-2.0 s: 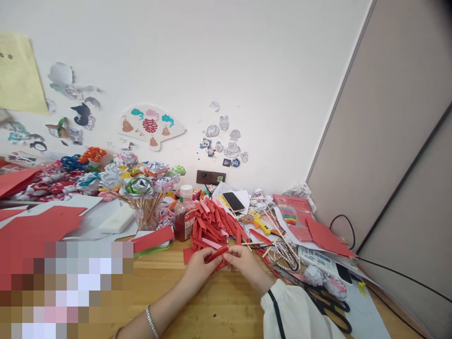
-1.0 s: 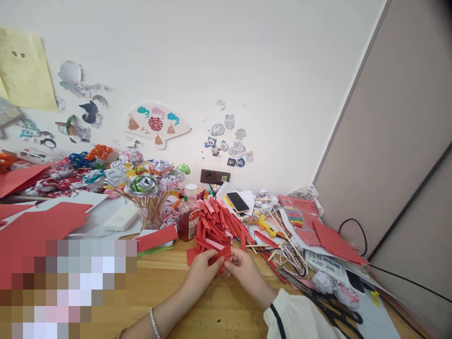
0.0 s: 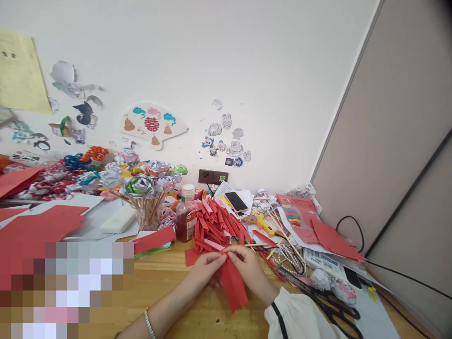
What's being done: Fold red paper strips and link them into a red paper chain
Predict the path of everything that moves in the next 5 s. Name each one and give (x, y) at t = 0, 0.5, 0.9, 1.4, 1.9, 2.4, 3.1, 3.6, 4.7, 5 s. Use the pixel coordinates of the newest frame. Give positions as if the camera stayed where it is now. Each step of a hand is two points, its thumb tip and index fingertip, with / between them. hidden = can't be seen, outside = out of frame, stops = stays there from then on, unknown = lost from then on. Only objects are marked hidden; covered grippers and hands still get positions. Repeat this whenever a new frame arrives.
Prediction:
red paper strip with folded ends: (233, 282) (236, 283) (235, 286) (233, 289) (234, 289) (234, 282) (222, 250) (225, 269) (222, 265) (222, 263)
flat red paper pieces: hidden hidden hidden hidden hidden hidden (212, 272) (216, 291) (210, 288) hidden
left hand: (229, 255)/(227, 267) (228, 252)/(224, 270) (229, 253)/(225, 270) (231, 262)/(224, 275) (232, 265)/(222, 276) (229, 258)/(222, 269) (215, 241)/(213, 247) (229, 269)/(229, 271) (228, 261)/(228, 263) (228, 257)/(228, 260)
right hand: (229, 253)/(222, 250) (228, 257)/(220, 253) (227, 259)/(219, 257) (227, 257)/(223, 256) (226, 261)/(222, 259) (227, 258)/(223, 255) (232, 248)/(230, 251) (230, 252)/(227, 249) (233, 249)/(227, 258) (237, 244)/(227, 251)

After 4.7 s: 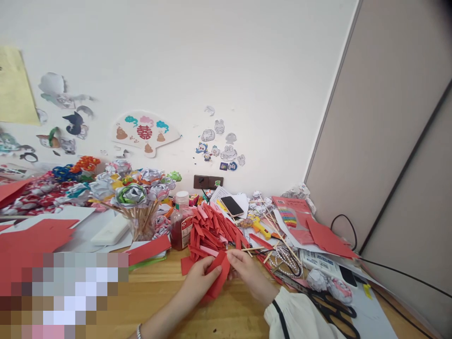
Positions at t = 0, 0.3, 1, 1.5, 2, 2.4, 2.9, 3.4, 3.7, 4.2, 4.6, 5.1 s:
red paper strip with folded ends: (219, 272) (218, 270) (217, 270) (217, 271) (215, 274) (216, 276) (219, 287) (222, 291) (222, 293) (220, 296) (222, 298) (222, 300)
left hand: (225, 267)/(225, 269) (225, 264)/(225, 266) (223, 268)/(225, 269) (222, 268)/(222, 275) (223, 268)/(220, 278) (223, 267)/(221, 276) (221, 259)/(220, 274) (221, 258)/(219, 272) (223, 262)/(219, 273) (225, 267)/(218, 275) (223, 264)/(218, 274) (223, 261)/(220, 274)
right hand: (229, 255)/(224, 264) (233, 250)/(223, 257) (228, 258)/(223, 260) (224, 264)/(223, 265) (223, 264)/(226, 270) (223, 262)/(227, 273) (223, 262)/(230, 274) (224, 268)/(232, 277) (225, 269)/(232, 278) (225, 270)/(233, 278) stops

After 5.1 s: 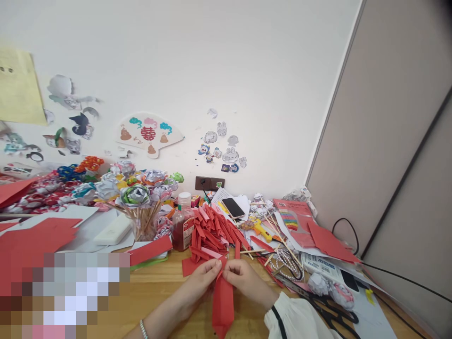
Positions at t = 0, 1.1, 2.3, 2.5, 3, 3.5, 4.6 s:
red paper strip with folded ends: (223, 302) (222, 303) (226, 299) (227, 300) (227, 300) (223, 260) (222, 259)
flat red paper pieces: hidden hidden (205, 291) (205, 291) (207, 287) (208, 283) (209, 283)
left hand: (225, 263)/(221, 276) (225, 265)/(219, 278) (228, 271)/(222, 275) (227, 272)/(222, 275) (230, 277)/(220, 280) (216, 252)/(210, 260) (216, 254)/(218, 252)
right hand: (223, 273)/(232, 281) (226, 276)/(234, 283) (225, 268)/(234, 278) (225, 268)/(234, 278) (223, 271)/(229, 282) (232, 254)/(226, 258) (233, 254)/(229, 252)

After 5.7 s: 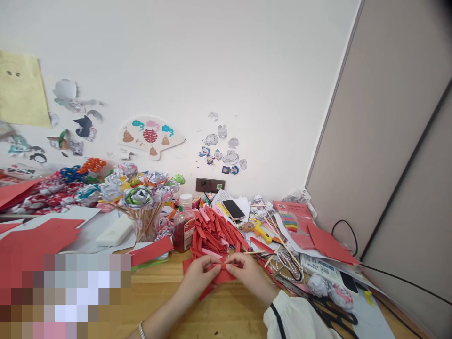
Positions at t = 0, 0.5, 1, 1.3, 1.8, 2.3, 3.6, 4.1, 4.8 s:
red paper strip with folded ends: (222, 268) (223, 269) (227, 288) (223, 270) (218, 258) (223, 258) (222, 266) stops
flat red paper pieces: (209, 288) (210, 285) (215, 270) (209, 288) (210, 282) (210, 282) (210, 286) stops
left hand: (224, 266)/(223, 266) (222, 265)/(219, 270) (228, 286)/(219, 293) (226, 272)/(218, 273) (221, 258)/(217, 260) (218, 255)/(217, 253) (226, 265)/(221, 267) stops
right hand: (226, 266)/(224, 265) (230, 264)/(230, 267) (228, 268)/(225, 270) (228, 262)/(225, 255) (224, 266)/(224, 264) (233, 255)/(229, 251) (225, 267)/(222, 269) (226, 268)/(226, 272) unknown

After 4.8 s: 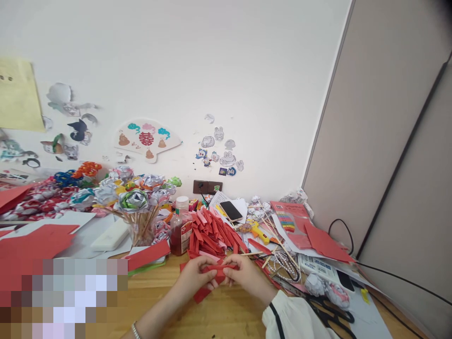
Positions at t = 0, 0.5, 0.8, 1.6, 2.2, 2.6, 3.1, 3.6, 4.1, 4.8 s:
red paper strip with folded ends: (220, 268) (220, 267) (219, 267) (217, 261) (215, 260) (213, 259) (212, 260) (224, 241) hidden hidden
flat red paper pieces: (206, 290) (207, 290) (206, 290) (208, 282) (209, 281) (207, 282) (206, 284) (216, 275) stops
left hand: (222, 269)/(218, 267) (218, 265)/(216, 267) (223, 269)/(220, 262) (212, 257)/(208, 254) (206, 251)/(204, 248) (213, 256)/(207, 250) (217, 259)/(211, 254) (212, 288)/(218, 270) (211, 289)/(219, 274) (210, 284)/(220, 271)

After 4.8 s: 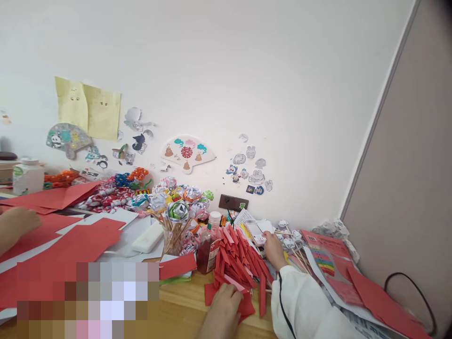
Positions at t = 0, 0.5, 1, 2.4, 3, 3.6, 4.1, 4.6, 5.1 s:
flat red paper pieces: (243, 305) (243, 304) (242, 306) (246, 302) (246, 309) (248, 311) (251, 313) (253, 313) (249, 324)
left hand: (234, 315)/(245, 302) (237, 319)/(245, 298) (237, 317)/(242, 304) (245, 320)/(248, 288) (248, 296)/(247, 289) (255, 306)/(252, 313) (259, 305)/(256, 322) (256, 303)/(259, 320) (258, 300)/(259, 321)
right hand: (269, 241)/(263, 235) (273, 245)/(267, 237) (264, 264)/(260, 254) (262, 297)/(260, 308) (263, 293)/(260, 285) (256, 297)/(254, 300) (257, 296)/(257, 303) (261, 291)/(257, 304) (260, 293)/(258, 303)

